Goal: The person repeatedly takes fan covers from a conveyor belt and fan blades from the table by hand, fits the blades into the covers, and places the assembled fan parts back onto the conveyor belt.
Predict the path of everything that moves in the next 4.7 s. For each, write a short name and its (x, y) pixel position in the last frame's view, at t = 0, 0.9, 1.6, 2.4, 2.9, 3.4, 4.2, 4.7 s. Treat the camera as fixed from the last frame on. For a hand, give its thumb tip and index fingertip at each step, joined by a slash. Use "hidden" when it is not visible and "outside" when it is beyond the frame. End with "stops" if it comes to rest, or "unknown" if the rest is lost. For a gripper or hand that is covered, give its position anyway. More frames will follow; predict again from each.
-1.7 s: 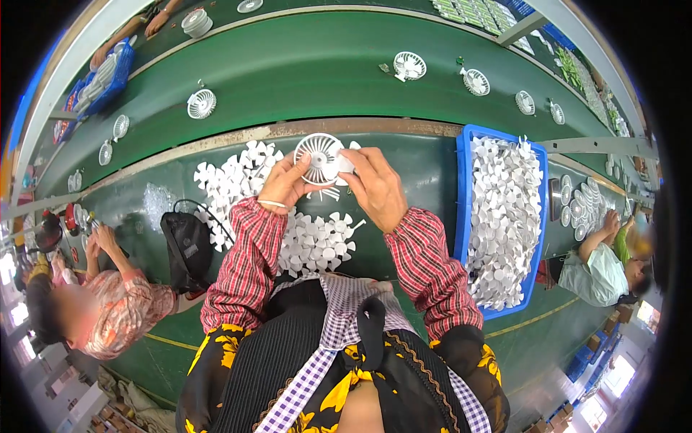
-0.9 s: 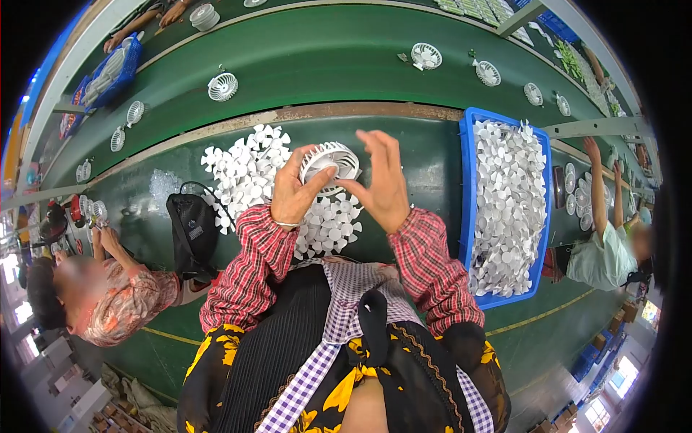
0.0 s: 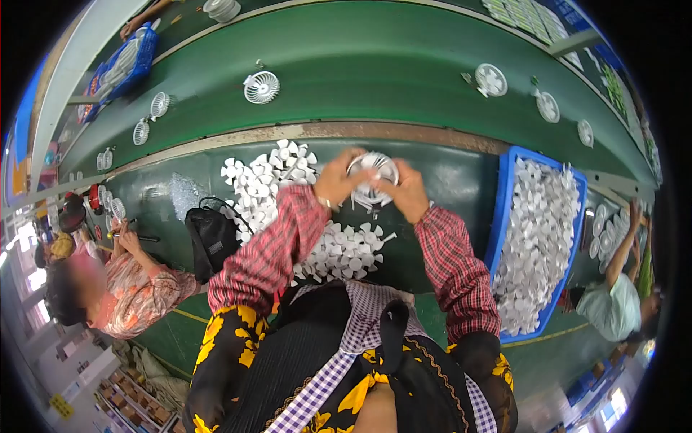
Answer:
white round fan cover: (372, 178) (557, 152) stops
white round fan cover: (262, 88) (258, 123) (258, 205) (329, 241) (335, 251) (346, 260) (485, 128) (485, 128)
white plastic fan blade: (372, 179) (557, 152) stops
white plastic fan blade: hidden (322, 188) (364, 166) (347, 195) (345, 200) (352, 220) (440, 87) (440, 87)
left hand: (371, 173)/(363, 154) (263, 122)/(263, 114) (270, 193)/(270, 179) (337, 241)/(327, 206) (342, 238)/(331, 215) (350, 258)/(340, 233) (315, 203)/(314, 201) (347, 211)/(335, 198)
right hand: (373, 183)/(379, 169) (327, 193)/(321, 177) (368, 180)/(355, 169) (348, 242)/(341, 223) (350, 254)/(352, 232) (349, 257)/(355, 228) (409, 129)/(420, 121) (363, 200)/(368, 189)

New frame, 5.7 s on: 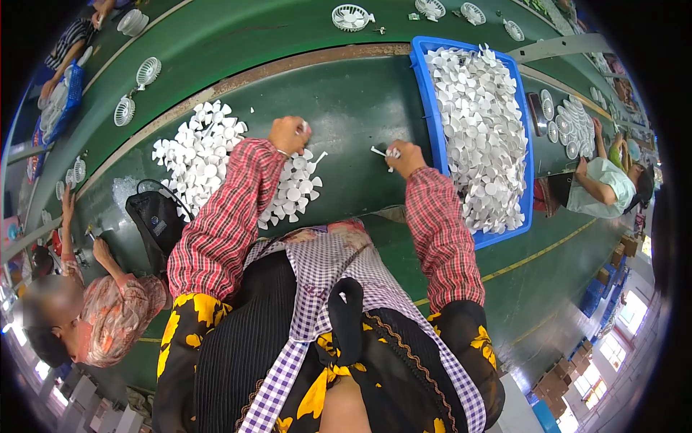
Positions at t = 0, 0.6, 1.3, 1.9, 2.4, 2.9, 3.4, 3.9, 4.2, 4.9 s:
white round fan cover: (148, 71) (148, 71) (148, 71) (148, 71) (148, 71) (148, 71) (148, 71) (219, 30) (228, 29) (269, 90)
white plastic fan blade: hidden hidden hidden hidden hidden hidden (320, 142) (343, 124) (338, 123) (331, 93)
bunch of small white plastic pins: (304, 129) (121, 89) hidden hidden hidden hidden hidden hidden hidden hidden
left hand: (308, 133)/(306, 134) (330, 147)/(330, 146) unknown
right hand: (388, 158)/(390, 150) (370, 157)/(377, 146) unknown

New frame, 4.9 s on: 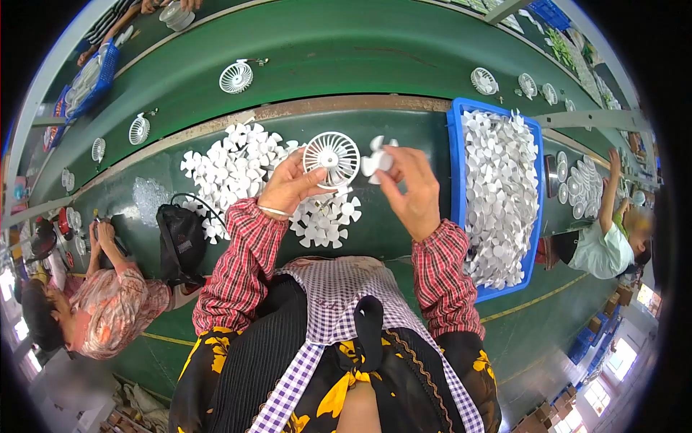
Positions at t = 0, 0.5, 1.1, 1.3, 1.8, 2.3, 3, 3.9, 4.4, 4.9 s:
white round fan cover: (331, 159) (339, 184) (337, 197) (336, 195) (332, 162) (427, 60) stops
white round fan cover: (236, 78) (236, 78) (236, 78) (236, 78) (236, 78) (288, 61) (298, 117) (313, 212) (313, 218) (326, 219)
white plastic fan blade: (378, 159) (334, 194) (337, 203) (336, 198) (332, 163) (427, 60) stops
white plastic fan blade: hidden hidden hidden hidden hidden hidden (370, 155) (323, 200) (314, 211) (326, 216)
left hand: (322, 170)/(325, 148) (343, 201)/(330, 170) (337, 202)/(329, 178) (334, 200)/(327, 180) (331, 169)/(323, 156) (289, 64)/(259, 55) (297, 127)/(300, 124) (323, 214)/(307, 182) (323, 207)/(306, 187) (328, 213)/(316, 191)
right hand: (385, 175)/(391, 150) (349, 208)/(344, 187) (339, 211)/(344, 174) (336, 207)/(344, 173) (332, 178)/(341, 156) (379, 92)/(392, 87) (365, 186)/(365, 172) (340, 212)/(337, 189) (329, 221)/(321, 199) (327, 221)/(330, 186)

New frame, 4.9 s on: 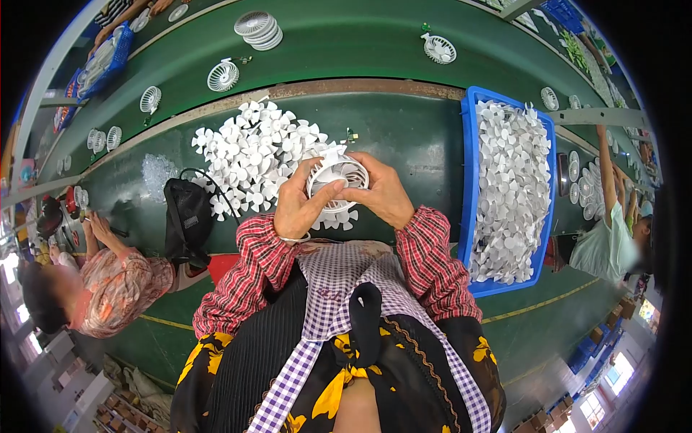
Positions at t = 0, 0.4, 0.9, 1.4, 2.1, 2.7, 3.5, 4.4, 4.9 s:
white round fan cover: (337, 182) (342, 172) (347, 150) (398, 33) (469, 34) stops
white round fan cover: (223, 76) (223, 76) (223, 76) (223, 76) (267, 61) (301, 123) (332, 161) (334, 171) (323, 144)
white plastic fan blade: (337, 185) (342, 176) (347, 154) (398, 34) (469, 34) stops
white plastic fan blade: hidden hidden hidden hidden (340, 148) (361, 140) (324, 165) (333, 173) (323, 142)
left hand: (339, 184)/(328, 163) (342, 180)/(330, 161) (345, 163)/(335, 152) (272, 46)/(247, 36) (261, 57)/(266, 63) (293, 132)/(301, 120) (337, 164)/(322, 152) (332, 174)/(322, 162) (322, 146)/(312, 138)
right hand: (338, 193)/(343, 160) (343, 187)/(346, 161) (345, 170)/(352, 149) (398, 46)/(395, 47) (348, 170)/(340, 154) (368, 156)/(372, 133) (338, 179)/(337, 155) (335, 181)/(340, 151) (326, 155)/(334, 135)

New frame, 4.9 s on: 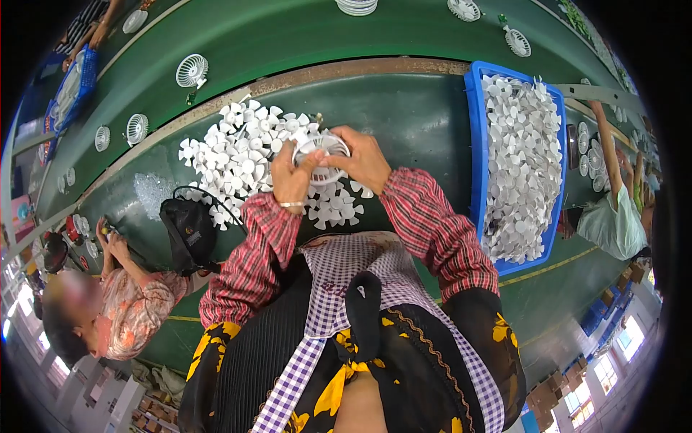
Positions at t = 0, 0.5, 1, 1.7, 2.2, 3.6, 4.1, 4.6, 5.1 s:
white round fan cover: (321, 158) (287, 16) (453, 15) stops
white round fan cover: (191, 70) (191, 70) (220, 60) (327, 171) (336, 188) (326, 118) (353, 5) stops
white round fan cover: (136, 129) (136, 129) (136, 129) (136, 129) (136, 129) (136, 129) (136, 129) (210, 82) (307, 152)
white plastic fan blade: (321, 160) (287, 16) (453, 15) stops
white plastic fan blade: (362, 188) (358, 184) (343, 189) (332, 164) (327, 185) (326, 119) (353, 5) stops
white plastic fan blade: hidden hidden hidden hidden hidden hidden (322, 157) (341, 172) (347, 166)
left hand: (320, 148)/(307, 138) (285, 24)/(272, 26) (222, 62)/(206, 67) (321, 166)/(316, 138) (338, 177)/(323, 150) (323, 116)/(311, 96) (232, 39)/(215, 34) (220, 85)/(196, 81) (302, 120)/(316, 121)
right hand: (326, 159)/(332, 133) (377, 189)/(360, 175) (365, 202)/(346, 188) (349, 179)/(346, 152) (347, 192)/(340, 170) (338, 134)/(348, 112) (350, 182)/(332, 167) (356, 184)/(351, 168) (357, 168)/(360, 142)

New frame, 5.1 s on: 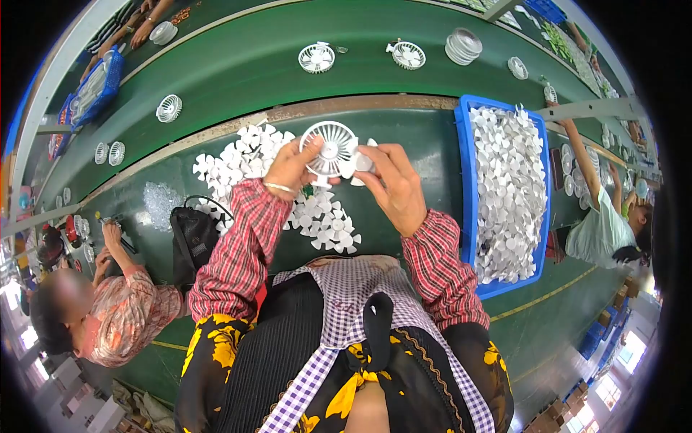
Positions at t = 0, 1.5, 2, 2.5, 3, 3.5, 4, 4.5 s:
white round fan cover: (328, 148) (362, 185) (332, 121) (299, 32) stops
white round fan cover: (169, 108) (169, 108) (169, 108) (169, 108) (227, 78) (236, 81) (289, 148) (344, 203)
white plastic fan blade: (358, 161) (353, 191) (331, 126) (299, 32) stops
white plastic fan blade: hidden hidden hidden (316, 207) (319, 208) (332, 217) (361, 208) (340, 191)
left hand: (317, 136)/(328, 140) (351, 189)/(340, 170) (329, 126)/(322, 117) (262, 55)/(243, 54) (228, 96)/(212, 80) (241, 91)/(219, 85) (286, 148)/(288, 138) (338, 199)/(331, 175)
right hand: (362, 177)/(366, 153) (350, 198)/(354, 174) (345, 150)/(350, 139) (327, 220)/(316, 210) (331, 223)/(318, 208) (337, 223)/(332, 210) (363, 213)/(363, 206) (353, 208)/(354, 186)

